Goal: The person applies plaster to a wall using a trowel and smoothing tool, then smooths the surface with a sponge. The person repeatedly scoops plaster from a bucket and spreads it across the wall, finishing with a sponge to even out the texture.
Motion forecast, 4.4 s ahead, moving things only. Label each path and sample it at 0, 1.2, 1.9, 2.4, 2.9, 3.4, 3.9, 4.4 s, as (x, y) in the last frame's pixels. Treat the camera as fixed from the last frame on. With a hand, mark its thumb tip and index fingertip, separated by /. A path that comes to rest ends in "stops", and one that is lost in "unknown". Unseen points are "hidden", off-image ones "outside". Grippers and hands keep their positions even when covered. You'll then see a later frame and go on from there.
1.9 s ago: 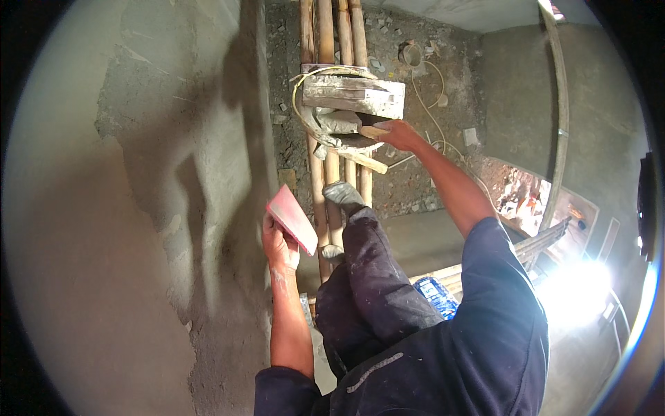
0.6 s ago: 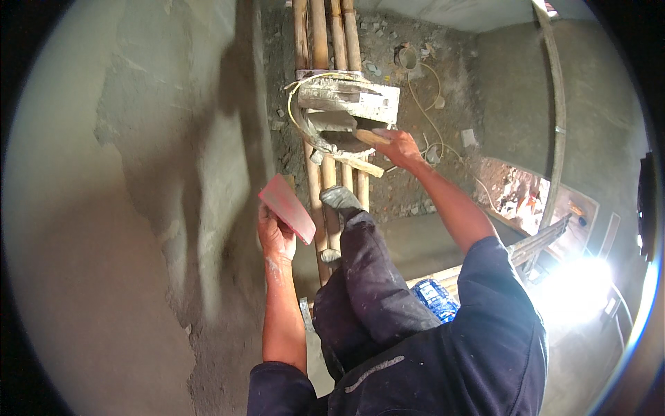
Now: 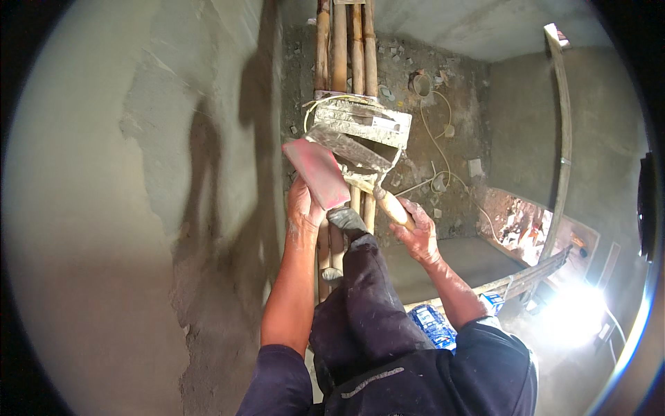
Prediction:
pink plastering float: (317, 174) (306, 198) (281, 173) (271, 183) (242, 227) outside hidden hidden
metal trowel with wooden handle: (359, 161) (334, 146) (382, 169) (360, 151) (367, 194) hidden hidden hidden
left hand: (304, 167)/(314, 158) (289, 159)/(302, 138) (266, 172)/(276, 158) (253, 186)/(271, 168) (208, 244)/(222, 197) outside unknown
right hand: (391, 228)/(399, 199) (422, 205)/(398, 192) (420, 195)/(415, 196) (374, 163)/(372, 167) (310, 292)/(307, 241) outside unknown

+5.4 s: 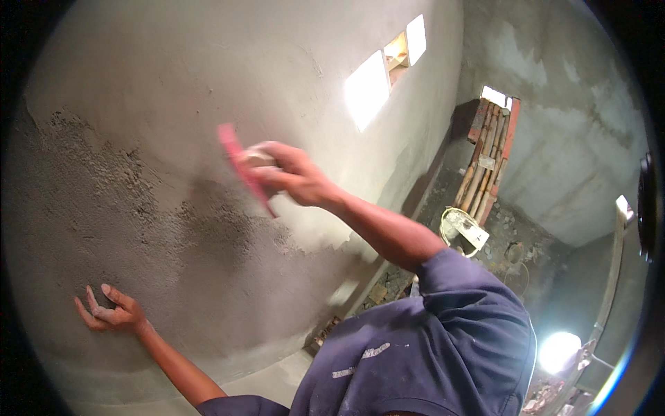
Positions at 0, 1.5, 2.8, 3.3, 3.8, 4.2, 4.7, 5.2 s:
pink plastering float: (245, 168) (364, 128) (322, 130) (342, 139) (300, 163) (338, 185) (249, 201) (328, 174)
right hand: (257, 171)/(249, 159) (370, 126)/(367, 117) (328, 140)/(327, 130) (345, 137)/(339, 134) (300, 177)/(304, 165) (336, 184)/(331, 181) (261, 203)/(257, 193) (327, 172)/(324, 169)

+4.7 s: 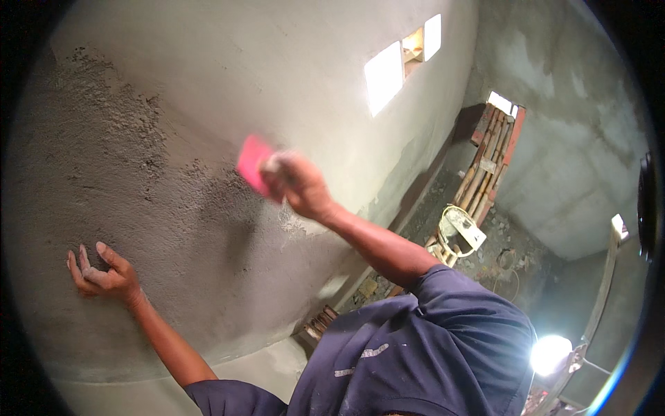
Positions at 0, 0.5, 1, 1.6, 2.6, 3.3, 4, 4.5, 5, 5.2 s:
pink plastering float: (260, 168) (336, 154) (231, 139) (262, 26) (288, 161) (274, 83) (262, 99) (371, 202) (345, 192) (320, 145)
left hand: (97, 243)/(81, 246) (100, 238)/(83, 240) (100, 241)/(82, 243) (101, 241)/(84, 243) (101, 242)/(84, 242) (101, 242)/(85, 242) (105, 231)/(87, 232) unknown
right hand: (271, 172)/(268, 162) (336, 151)/(333, 149) (239, 138)/(234, 126) (278, 27)/(271, 28) (299, 167)/(286, 161) (283, 88)/(282, 74) (276, 110)/(268, 99) (373, 201)/(373, 192) (353, 194)/(355, 174) (327, 156)/(332, 129)

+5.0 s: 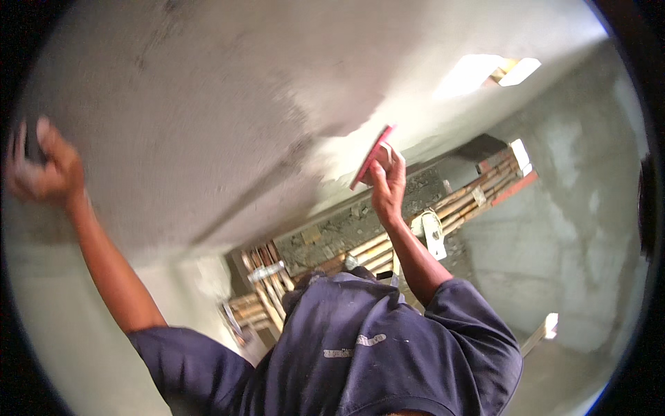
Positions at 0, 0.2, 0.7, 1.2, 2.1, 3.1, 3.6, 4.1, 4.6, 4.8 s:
pink plastering float: (373, 156) (386, 98) (421, 29) (438, 54) (392, 101) (388, 99) (359, 105) (324, 62) (387, 1) (470, 51)
left hand: (44, 118)/(26, 117) (49, 110)/(30, 107) (42, 132)/(33, 111) (46, 138)/(40, 112) (46, 126)/(43, 112) (47, 127)/(39, 119) (47, 129)/(38, 120) (45, 125)/(36, 118) (46, 136)/(39, 117) (59, 122)/(50, 107)
right hand: (380, 163)/(392, 145) (385, 113)/(408, 91) (415, 43)/(436, 28) (431, 61)/(438, 54) (395, 100)/(407, 91) (394, 100)/(408, 90) (368, 106)/(384, 96) (346, 64)/(350, 45) (405, 17)/outside (473, 48)/(478, 42)

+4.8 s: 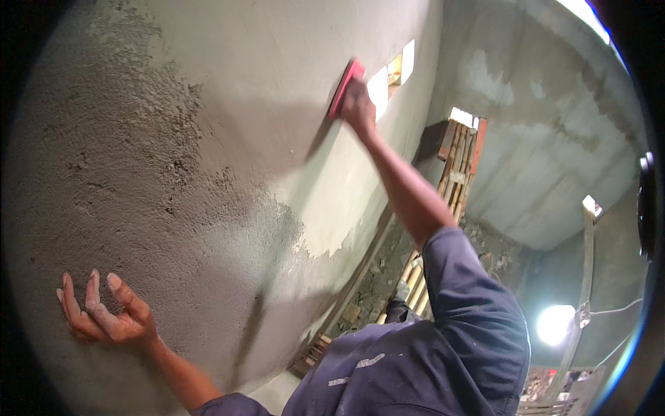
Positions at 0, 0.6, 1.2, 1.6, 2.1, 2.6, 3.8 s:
pink plastering float: (345, 88) (277, 111) (268, 8) (313, 144) (328, 112) (340, 92) (351, 92)
left hand: (108, 279)/(90, 272) (109, 285)/(91, 277) (106, 287)/(90, 281) (104, 281)/(87, 274) (102, 279)/(85, 275) (99, 281)/(81, 280) (94, 284)/(78, 283)
right hand: (345, 85)/(345, 77) (282, 102)/(277, 83) outside (313, 138)/(313, 124) (329, 110)/(326, 97) (338, 96)/(335, 87) (353, 101)/(349, 93)

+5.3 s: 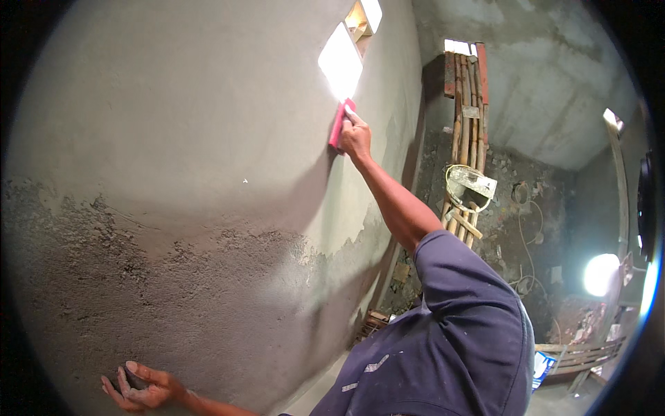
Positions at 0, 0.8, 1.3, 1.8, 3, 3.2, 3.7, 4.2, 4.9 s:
pink plastering float: (341, 125) (318, 154) (300, 212) (249, 137) outside (230, 62) (212, 15) (183, 80) (146, 43)
left hand: (125, 361)/(117, 367) (125, 358)/(117, 366) (127, 360)/(117, 362) (134, 364)/(124, 360) (137, 362)/(126, 359) (134, 364)/(124, 361) (136, 363)/(126, 359) stops
right hand: (349, 124)/(347, 112) (329, 161)/(326, 148) (313, 207)/(308, 189) (254, 127)/(241, 114) (263, 10)/(261, 4) (227, 56)/(217, 39) (209, 12)/outside (188, 71)/(172, 61) (152, 49)/(145, 24)

